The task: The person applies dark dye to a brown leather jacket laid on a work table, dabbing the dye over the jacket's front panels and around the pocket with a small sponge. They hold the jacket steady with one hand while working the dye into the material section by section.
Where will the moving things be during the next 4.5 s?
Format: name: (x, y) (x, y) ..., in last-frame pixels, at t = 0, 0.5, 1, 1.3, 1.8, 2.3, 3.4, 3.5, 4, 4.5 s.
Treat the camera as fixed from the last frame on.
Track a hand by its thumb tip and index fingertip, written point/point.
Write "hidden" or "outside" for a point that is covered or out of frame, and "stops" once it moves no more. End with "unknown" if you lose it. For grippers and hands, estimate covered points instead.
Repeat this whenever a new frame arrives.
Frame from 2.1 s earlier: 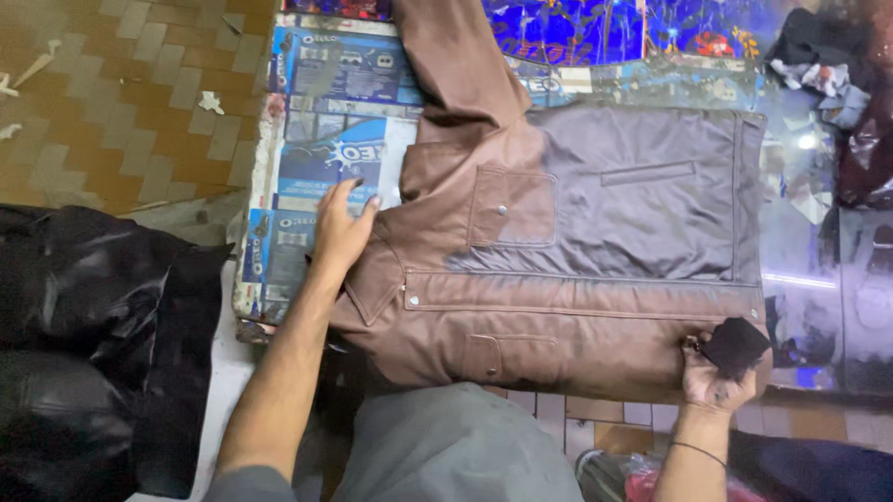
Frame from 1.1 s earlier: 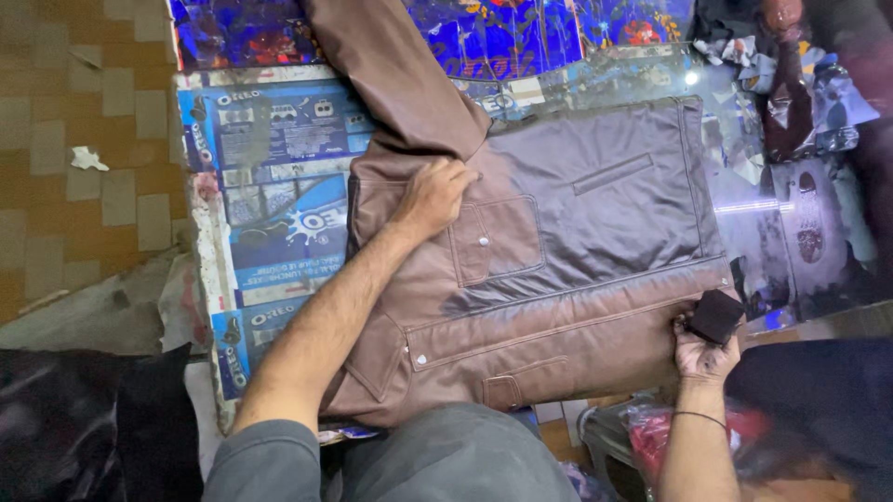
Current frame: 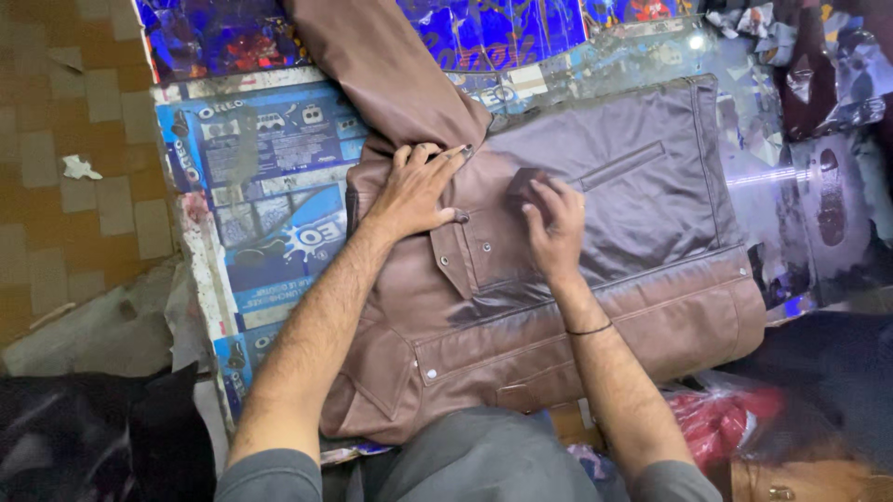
small dark dye sponge: (532, 188) (501, 170) (490, 185) (480, 173) (497, 137) (513, 190) (501, 191) (512, 188) (479, 210) (513, 189)
left hand: (456, 217)/(462, 154) (452, 214)/(452, 141) (469, 129)/(487, 116) (454, 130)/(466, 100) (453, 127)/(464, 91) (453, 129)/(470, 97) (441, 245)/(427, 219) stops
right hand: (520, 210)/(524, 185) (496, 180)/(487, 165) (505, 197)/(493, 179) (496, 180)/(482, 163) (488, 158)/(477, 142) (526, 200)/(511, 183) (483, 212)/(485, 197) (490, 209)/(492, 195) (482, 211)/(482, 197) (501, 211)/(500, 196)

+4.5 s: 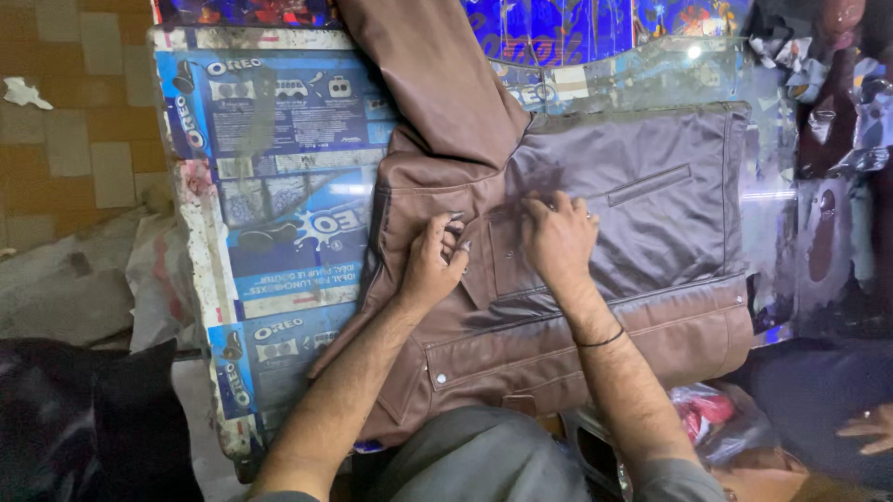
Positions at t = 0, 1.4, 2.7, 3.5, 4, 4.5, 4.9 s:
small dark dye sponge: (543, 198) (582, 199) (503, 193) (479, 202) (537, 164) (529, 179) (497, 196)
left hand: (464, 246)/(457, 214) (469, 245)/(461, 214) (396, 187)/(367, 155) (397, 189)/(369, 154) (397, 186)/(366, 153) (434, 218)/(439, 186) (401, 180)/(376, 144)
right hand: (527, 218)/(527, 203) (561, 197)/(565, 187) (510, 204)/(500, 192) (501, 211)/(489, 202) (517, 180)/(523, 163) (519, 200)/(518, 185) (483, 214)/(492, 193)

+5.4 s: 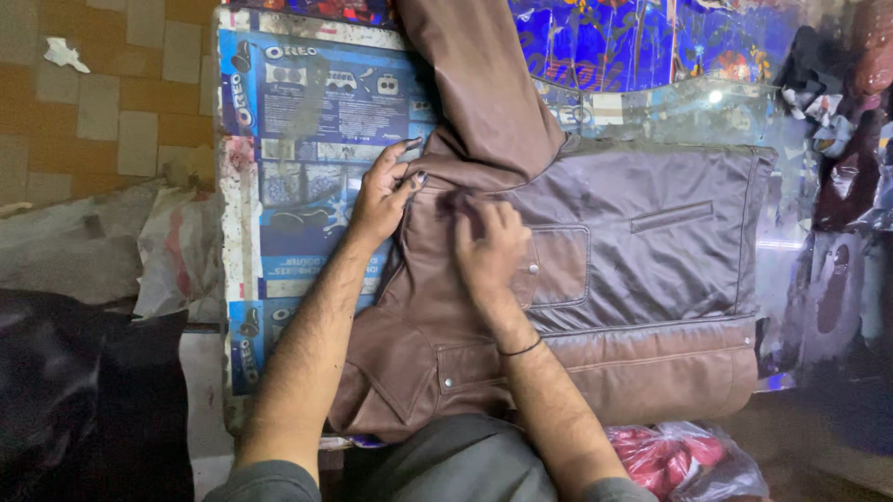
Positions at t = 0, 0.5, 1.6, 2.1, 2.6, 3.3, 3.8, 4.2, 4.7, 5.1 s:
small dark dye sponge: (469, 208) (500, 212) (453, 208) (432, 207) (476, 207) (460, 208) (472, 215) (536, 212) (601, 208) (519, 222)
left hand: (427, 174)/(423, 134) (430, 168)/(434, 142) (419, 164)/(424, 130) (422, 167)/(425, 131) (419, 167)/(419, 127) (415, 169)/(416, 126) (411, 170)/(410, 127) (407, 170)/(409, 129) (408, 164)/(413, 128) (413, 163)/(415, 125)
right hand: (467, 215)/(478, 202) (478, 214)/(488, 200) (437, 210)/(448, 194) (433, 228)/(422, 206) (467, 217)/(469, 202) (454, 219)/(459, 204) (459, 232)/(457, 214) (519, 221)/(522, 207) (584, 216)/(592, 203) (502, 232)/(506, 218)

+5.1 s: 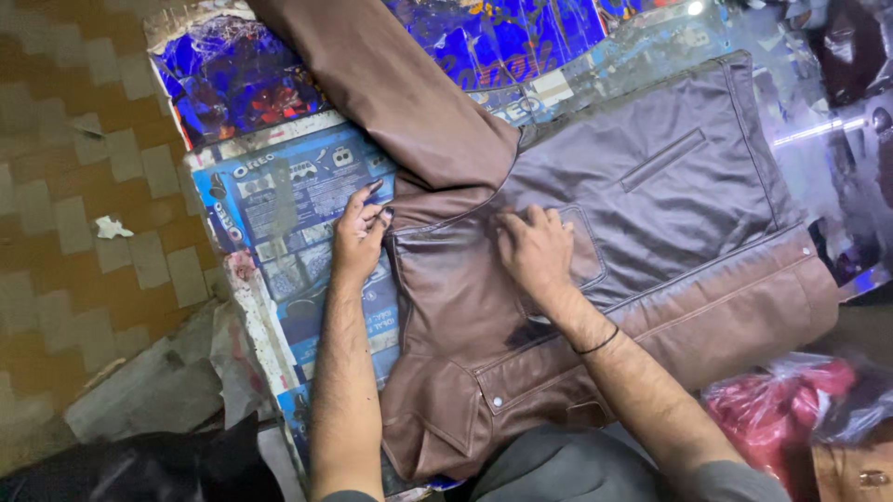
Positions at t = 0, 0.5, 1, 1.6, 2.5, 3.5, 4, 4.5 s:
small dark dye sponge: (508, 223) (497, 256) (503, 257) (522, 298) (534, 332) (545, 326) (539, 328) (656, 323)
left hand: (391, 209)/(379, 176) (395, 207)/(383, 175) (398, 208)/(385, 176) (397, 210)/(384, 175) (396, 208)/(383, 174) (394, 209)/(382, 176) (379, 200)/(366, 168) (380, 280)/(359, 258)
right hand: (496, 238)/(494, 224) (512, 269)/(492, 261) (511, 273)/(490, 264) (534, 312)/(518, 307) (552, 343)/(523, 327) (537, 337)/(537, 324) (548, 340)/(542, 324) (661, 316)/(666, 294)

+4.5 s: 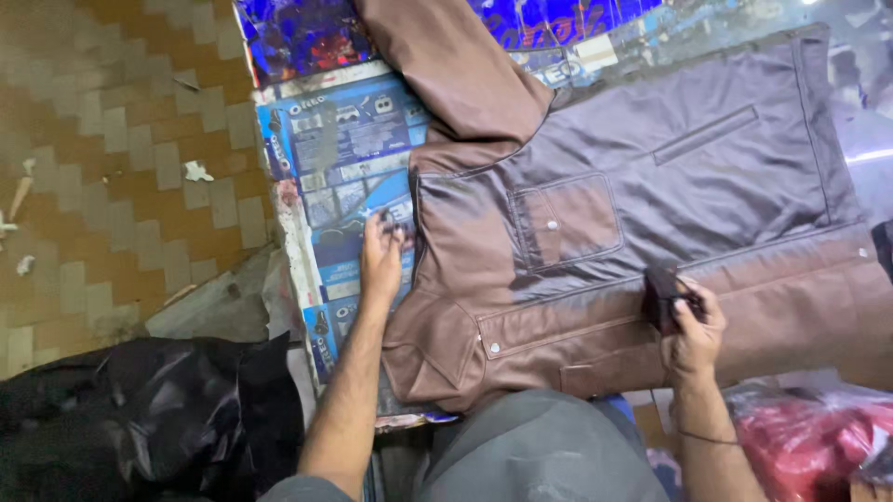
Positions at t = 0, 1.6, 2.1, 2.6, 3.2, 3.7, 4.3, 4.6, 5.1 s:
small dark dye sponge: (668, 300) outside outside (881, 233) (706, 265) (548, 254) (479, 226) (471, 269) (474, 187)
brown leather jacket: (575, 237) (575, 237) (575, 237) (591, 223) (581, 225) (587, 233) stops
right hand: (674, 293)/(683, 272) outside outside unknown

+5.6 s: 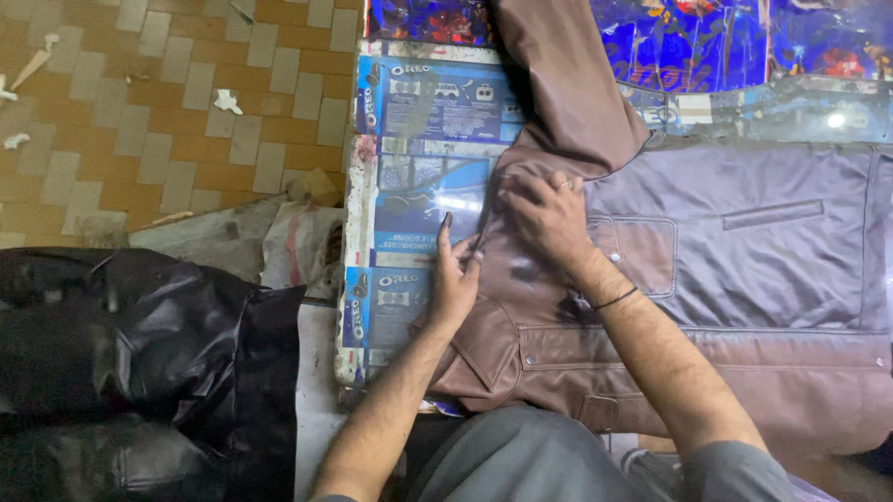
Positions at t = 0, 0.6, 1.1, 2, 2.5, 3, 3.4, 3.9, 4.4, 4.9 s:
small dark dye sponge: (518, 191) (514, 210) (503, 224) (515, 206) (498, 238) (492, 274) (486, 271) (475, 276) (478, 264) (480, 265)
brown leather jacket: (635, 271) (644, 262) (656, 260) (657, 256) (659, 254) (660, 253) (660, 255) (657, 252) (650, 241) (651, 242)
left hand: (481, 252)/(446, 212) (475, 284)/(455, 253) (470, 305)/(457, 307) (470, 301)/(461, 289) (468, 307)/(459, 288) (473, 310)/(458, 292) (473, 311)/(459, 300) (475, 312)/(459, 303) (469, 320)/(468, 312) (468, 321)/(465, 316)
right hand: (510, 215)/(498, 199) (515, 226)/(497, 208) (493, 248)/(486, 230) (506, 228)/(495, 214) (499, 245)/(490, 229) (490, 279)/(480, 262) (482, 282)/(476, 267) (477, 286)/(466, 271) (494, 280)/(472, 292) (504, 277)/(492, 289)

